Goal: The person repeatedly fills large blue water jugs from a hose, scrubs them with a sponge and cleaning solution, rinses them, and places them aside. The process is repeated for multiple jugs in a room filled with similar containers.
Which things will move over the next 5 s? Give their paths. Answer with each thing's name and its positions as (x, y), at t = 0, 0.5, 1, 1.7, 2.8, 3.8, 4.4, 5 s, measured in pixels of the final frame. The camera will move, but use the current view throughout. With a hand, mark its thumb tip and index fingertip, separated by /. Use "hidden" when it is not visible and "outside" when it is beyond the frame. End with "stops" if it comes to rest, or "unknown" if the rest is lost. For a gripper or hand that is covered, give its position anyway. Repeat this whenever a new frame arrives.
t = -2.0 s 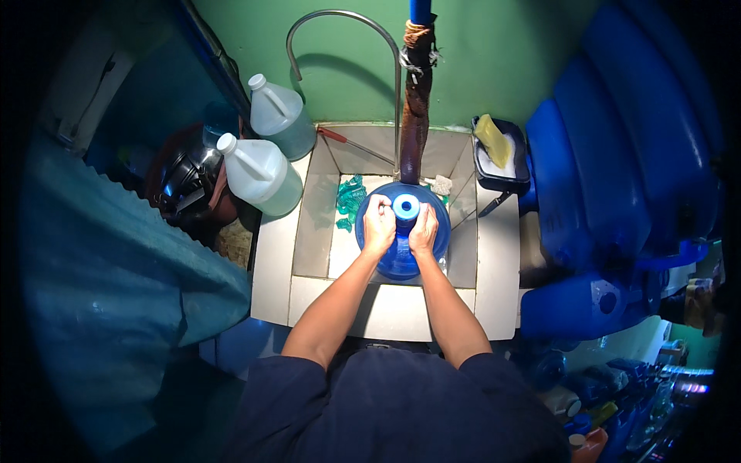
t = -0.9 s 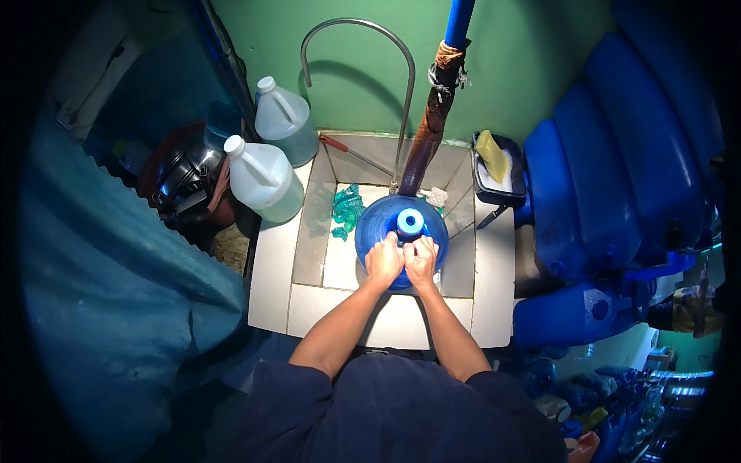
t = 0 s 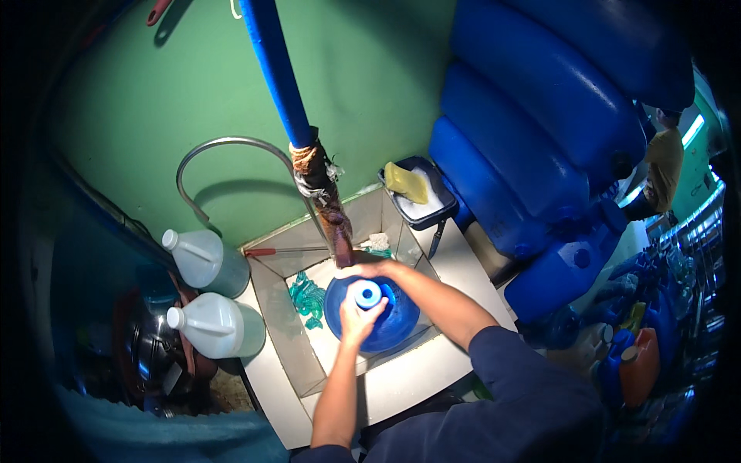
large round translucent blue water jug: (373, 313) (373, 313) (366, 307) (366, 307) (334, 314) (324, 307) (332, 313) (299, 314)
small blue jug cap: (367, 294) (356, 299) (346, 303) (353, 303) (367, 324) (360, 310) (274, 311) (164, 334)
yellow and green sponge: (406, 183) (406, 183) (401, 183) (415, 195) (383, 307) hidden (386, 320) (416, 262)
hose with brown cloth sleeve: (332, 220) (328, 236) (328, 210) stops
left hand: (388, 298)/(368, 284) (376, 299)/(351, 280) (368, 307)/(343, 292) (370, 308)/(344, 290) (375, 313)/(355, 299) (362, 306)/(349, 285) (302, 297)/(282, 292) (187, 331)/(182, 309)
right hand: (340, 273)/(338, 253) (340, 313)/(356, 297) (403, 215)/(393, 196) (402, 180)/(394, 189) (373, 307)/(366, 283) (394, 314)/(396, 317) (380, 324)/(384, 300) (422, 246)/(410, 234)

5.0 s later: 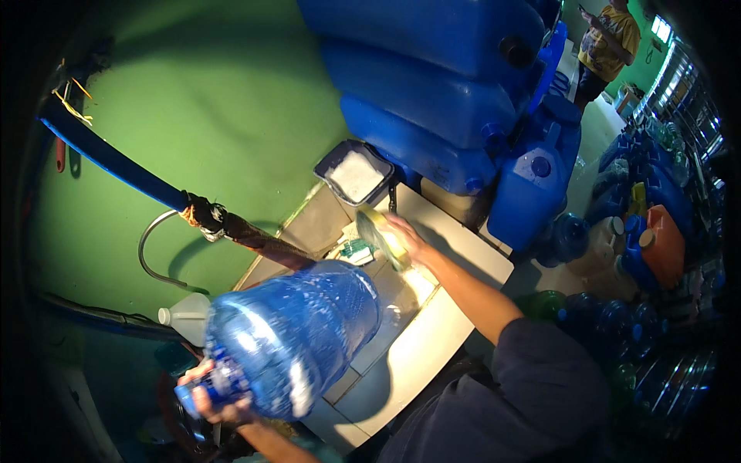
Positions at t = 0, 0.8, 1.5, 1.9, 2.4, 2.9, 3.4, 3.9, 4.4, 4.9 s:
large round translucent blue water jug: (292, 336) (344, 297) (348, 295) (348, 299) (345, 303) (346, 302) (344, 298) (352, 290) (316, 292) (340, 299)
small blue jug cap: (188, 400) hidden hidden hidden hidden hidden (402, 278) stops
yellow and green sponge: (383, 240) (361, 173) stops
hose with brown cloth sleeve: (261, 242) (248, 273) (241, 253) (264, 268) (273, 260) (278, 250) (272, 249) (277, 245) (263, 226) (272, 246)
left hand: (209, 390)/(198, 374) (314, 299)/(298, 294) (322, 294)/(306, 290) (322, 294)/(312, 287) (344, 281)/(324, 278) (303, 298)/(294, 270) (314, 272)/(304, 269) (310, 266)/(306, 260) (285, 256)/(242, 224) (319, 260)/(279, 236)
right hand: (379, 224)/(366, 217) (268, 318)/(277, 303) (291, 308)/(293, 299) (323, 299)/(324, 288) (310, 254)/(295, 242) (318, 301)/(315, 274) (313, 305)/(313, 278) (309, 294)/(306, 277) (278, 252)/(281, 234) (293, 269)/(290, 250)

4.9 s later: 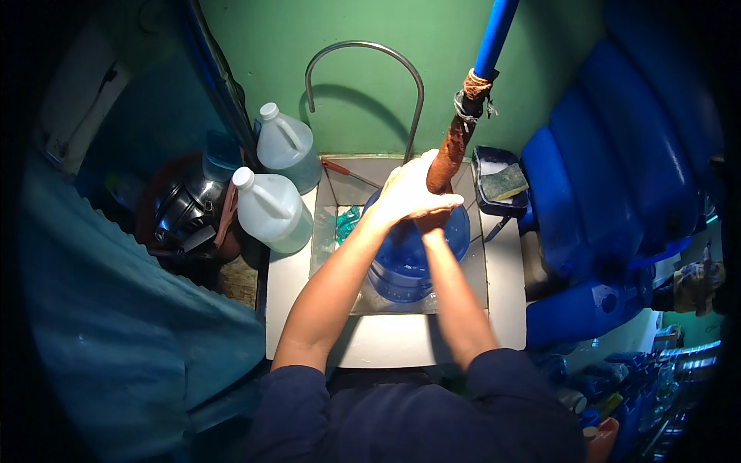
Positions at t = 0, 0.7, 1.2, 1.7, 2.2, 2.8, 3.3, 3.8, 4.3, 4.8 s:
large round translucent blue water jug: (412, 243) (407, 257) (404, 258) (401, 256) (423, 253) (441, 261) (392, 195) (362, 166) (362, 158) (386, 157)
hose with brown cloth sleeve: (449, 156) (439, 161) (437, 158) (453, 168) (459, 138) stops
left hand: (459, 202)/(442, 156) (422, 210)/(415, 198) (412, 216)/(406, 200) (406, 212)/(397, 203) (365, 175)/(350, 164) (354, 249)/(334, 211) (355, 260)/(320, 160) (375, 297)/(405, 121) (380, 300)/(443, 92) (426, 340)/(555, 160)
right hand: (407, 188)/(417, 174) (408, 210)/(408, 210) (393, 218)/(392, 216) (385, 207)/(383, 204) (421, 217)/(430, 211) (589, 254)/(582, 238) (483, 256)/(466, 248) (417, 237)/(400, 235) (399, 230)/(383, 232) (386, 232)/(372, 235)

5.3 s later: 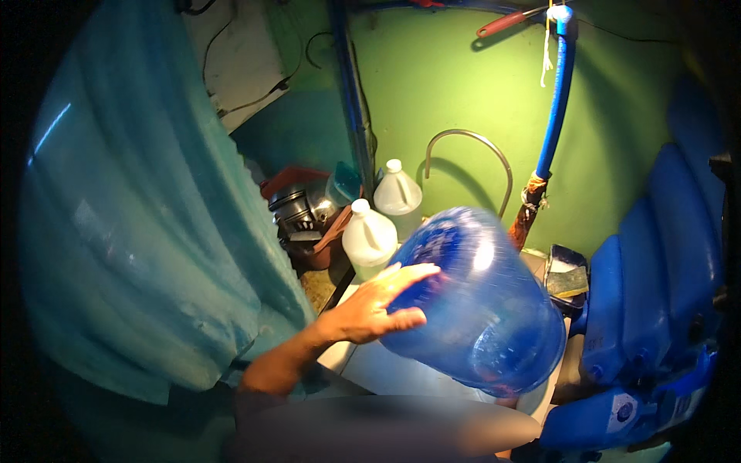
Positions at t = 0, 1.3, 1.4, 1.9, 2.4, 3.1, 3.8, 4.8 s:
large round translucent blue water jug: (475, 303) (471, 317) (472, 316) (475, 322) (478, 316) (477, 321) (479, 321) (487, 334)
hose with brown cloth sleeve: (523, 222) (512, 242) (510, 246) (501, 241) (499, 240) (489, 242) (492, 242) (511, 238)
left hand: (422, 321)/(430, 273) (484, 233)/(497, 225) (480, 252)/(493, 243) (500, 277)/(493, 270) (500, 276)/(493, 270) (489, 274)/(484, 270) (489, 286)/(484, 277) (412, 294)/(403, 273)
right hand: (540, 351)/(529, 346) (462, 278)/(479, 274) (462, 279)/(482, 273) (471, 285)/(481, 281) (478, 283)/(489, 281) (471, 276)/(469, 279) (472, 283)/(472, 281) (630, 335)/(627, 320)

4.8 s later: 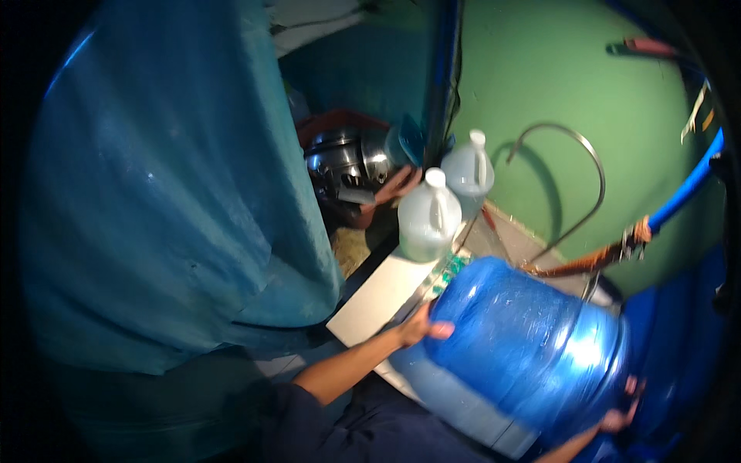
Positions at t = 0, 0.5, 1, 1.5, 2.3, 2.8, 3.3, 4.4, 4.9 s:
large round translucent blue water jug: (527, 350) (438, 312) (442, 299) (421, 297) (451, 305) (443, 308) (441, 312) (390, 316) (414, 317)
small blue jug cap: (500, 355) (500, 355) (500, 355) (495, 363) (499, 309) (501, 310) (503, 308) hidden hidden
left hand: (472, 296)/(461, 264) (415, 378)/(417, 297) (385, 372)/(404, 295) (369, 372)/(382, 284) (394, 375)/(423, 308) (385, 386)/(407, 310) (382, 389)/(403, 317) (417, 422)/(435, 359) (438, 434)/(473, 371)
right hand: (638, 387)/(639, 371) (505, 339)/(487, 329) (459, 338)/(465, 341) (472, 364)/(485, 358) (489, 299)/(486, 297) (492, 302)/(486, 303) (493, 301)/(494, 298) (451, 303)/(439, 305) (459, 309)/(446, 313)

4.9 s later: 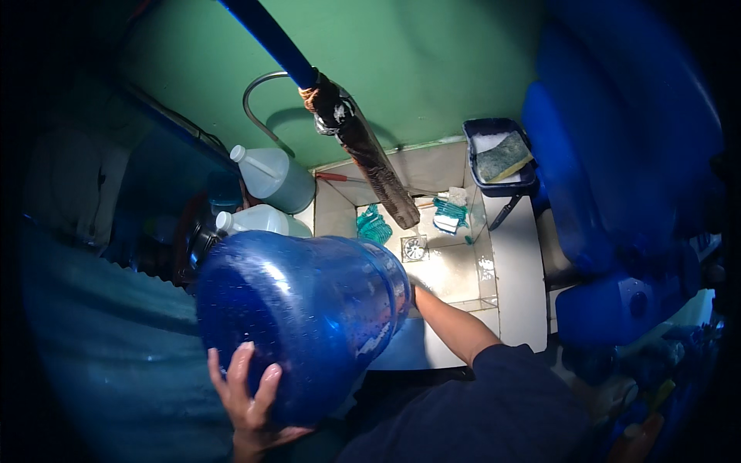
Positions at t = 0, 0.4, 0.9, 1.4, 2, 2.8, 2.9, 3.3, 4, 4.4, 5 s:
large round translucent blue water jug: (303, 322) (300, 311) (340, 256) (462, 315) outside outside outside outside outside outside outside
small blue jug cap: hidden hidden (502, 287) (542, 444) hidden hidden hidden hidden hidden hidden hidden
left hand: (323, 422)/(277, 366) (294, 413)/(226, 355) (241, 350)/(197, 306) (378, 384)/(389, 327) (465, 433)/(501, 413) (457, 401)/(480, 376) (456, 399)/(478, 374) (446, 399)/(467, 375) (447, 386)/(464, 368) (517, 385)/(536, 372) (501, 355)/(512, 331)
right hand: (381, 266)/(372, 279) (402, 261)/(390, 272) (491, 270)/(483, 265) (550, 431)/(546, 421) unknown

